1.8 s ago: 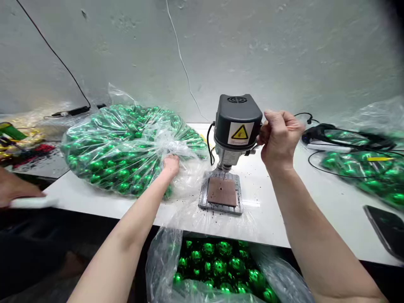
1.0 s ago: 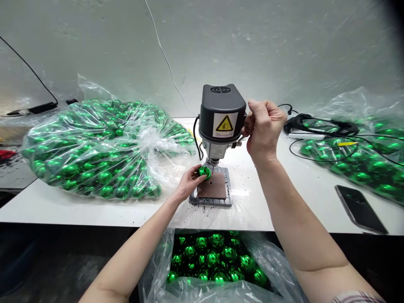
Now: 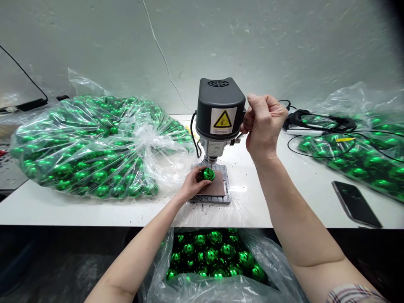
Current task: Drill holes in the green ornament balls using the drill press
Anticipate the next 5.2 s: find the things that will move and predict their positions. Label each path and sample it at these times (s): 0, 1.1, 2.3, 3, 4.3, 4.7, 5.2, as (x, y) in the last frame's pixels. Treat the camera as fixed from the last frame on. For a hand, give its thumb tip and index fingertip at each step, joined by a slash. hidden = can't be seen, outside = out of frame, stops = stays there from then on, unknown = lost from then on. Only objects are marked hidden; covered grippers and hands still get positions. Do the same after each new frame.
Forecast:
drill press feed lever: (242, 132) (240, 141) (237, 144) (241, 134) stops
shiny green ornament ball: hidden hidden hidden hidden (171, 151) (177, 170) (202, 170)
left hand: (212, 181)/(209, 167) (216, 184)/(210, 171) (215, 183)/(208, 174) (214, 182)/(204, 175) (174, 152)/(175, 149) (173, 164)/(177, 159) (203, 172)/(201, 162)
right hand: (250, 90)/(259, 116) (248, 118)/(257, 140) (245, 147)/(256, 167) (247, 109)/(256, 129) (244, 96)/(255, 117) (246, 95)/(255, 116) (248, 95)/(258, 115)

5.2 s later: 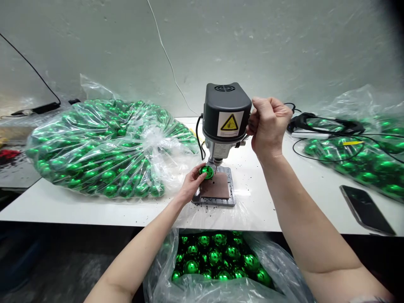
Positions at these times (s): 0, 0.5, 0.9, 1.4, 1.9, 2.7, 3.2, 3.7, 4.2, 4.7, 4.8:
drill press feed lever: (247, 134) (247, 134) (247, 134) (245, 144) (244, 147) (246, 137) (246, 135) (246, 135) stops
shiny green ornament ball: (206, 172) (212, 176) (215, 178) (216, 179) (215, 179) (216, 266) hidden hidden hidden hidden hidden
shiny green ornament ball: hidden hidden hidden hidden hidden hidden hidden hidden (190, 174) (211, 173) (212, 173)
left hand: (208, 173)/(206, 164) (216, 182)/(213, 170) (220, 185)/(215, 171) (220, 186)/(214, 171) (220, 186)/(214, 171) (223, 262)/(221, 238) unknown
right hand: (254, 98)/(263, 117) (253, 97)/(264, 117) (255, 96)/(264, 120) (256, 128)/(262, 151) (246, 157)/(259, 173) (253, 107)/(262, 127) (253, 106)/(261, 129) (253, 106)/(260, 129) (256, 104)/(264, 129) stops

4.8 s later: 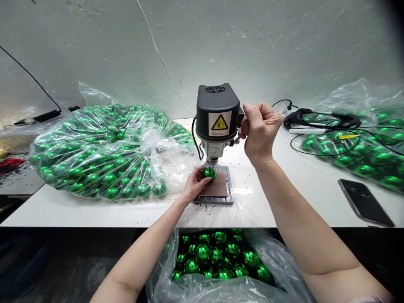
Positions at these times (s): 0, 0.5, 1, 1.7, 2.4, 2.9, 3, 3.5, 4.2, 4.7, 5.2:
drill press feed lever: (239, 136) (239, 136) (237, 143) (238, 146) (238, 134) (237, 133) (237, 132) (237, 132) (240, 134) stops
shiny green ornament ball: (210, 173) (213, 177) (213, 178) (213, 177) (213, 248) hidden hidden hidden hidden hidden hidden
shiny green ornament ball: hidden hidden hidden hidden hidden hidden hidden (183, 146) (194, 177) (206, 178) (213, 176)
left hand: (212, 178)/(207, 168) (216, 184)/(211, 172) (217, 184)/(211, 173) (217, 184)/(210, 173) (214, 216)/(208, 208) (186, 149)/(185, 137) (188, 147)/(184, 134) (189, 147)/(187, 145) (195, 178)/(195, 173) (210, 183)/(205, 170) (218, 182)/(212, 170)
right hand: (244, 103)/(253, 125) (245, 102)/(254, 127) (246, 122)/(253, 145) (238, 158)/(251, 174) (243, 104)/(252, 121) (241, 104)/(251, 123) (242, 103)/(251, 123) (242, 103)/(251, 125) (244, 104)/(253, 126) stops

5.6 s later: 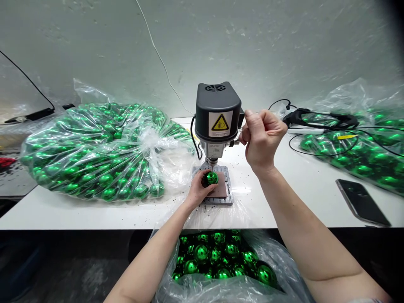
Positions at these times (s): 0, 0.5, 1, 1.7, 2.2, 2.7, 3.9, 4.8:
shiny green ornament ball: (212, 178) (211, 177) (211, 177) (206, 208) (215, 242) (215, 242) hidden hidden
shiny green ornament ball: hidden hidden hidden hidden hidden (181, 152) (208, 176) (239, 133)
left hand: (216, 184)/(211, 171) (217, 185)/(211, 171) (217, 184)/(208, 175) (216, 216)/(209, 200) (189, 155)/(189, 151) (187, 146)/(184, 148) (208, 182)/(205, 170) (236, 214)/(240, 215)
right hand: (246, 112)/(254, 136) (247, 143)/(255, 163) (240, 157)/(252, 172) (244, 110)/(255, 131) (244, 110)/(254, 134) (245, 110)/(253, 135) (248, 114)/(255, 138) (248, 115)/(256, 138)

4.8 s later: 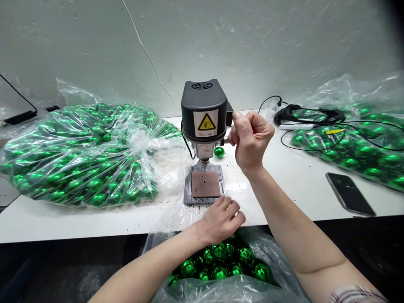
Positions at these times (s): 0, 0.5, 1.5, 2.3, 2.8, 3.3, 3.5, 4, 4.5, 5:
drill press feed lever: (229, 140) (239, 131) (229, 140) stops
shiny green ornament ball: hidden hidden hidden hidden (173, 175) (181, 185) (189, 179) (198, 174) (205, 177) (205, 177)
right hand: (235, 114)/(244, 138) (240, 106)/(244, 134) (232, 114)/(241, 139) (234, 114)/(243, 139) (234, 115)/(243, 140) (234, 113)/(243, 139) (236, 111)/(243, 139) stops

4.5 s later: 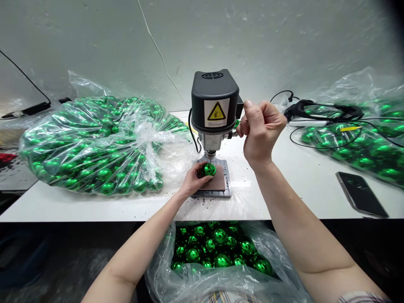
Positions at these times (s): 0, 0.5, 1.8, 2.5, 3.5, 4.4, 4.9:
drill press feed lever: (237, 133) (237, 132) (236, 139) (236, 125) (236, 123) (238, 127) (238, 127)
shiny green ornament ball: hidden hidden hidden hidden (160, 149) (201, 168) (208, 171)
left hand: (213, 177)/(208, 163) (214, 179)/(210, 164) (214, 177)/(207, 168) (184, 168)/(186, 172) (165, 152)/(165, 150) (205, 174)/(198, 165) (211, 178)/(205, 167)
right hand: (248, 100)/(253, 129) (250, 99)/(253, 128) (238, 148)/(250, 166) (241, 89)/(251, 111) (239, 91)/(250, 112) (243, 86)/(252, 110) (244, 81)/(253, 110)

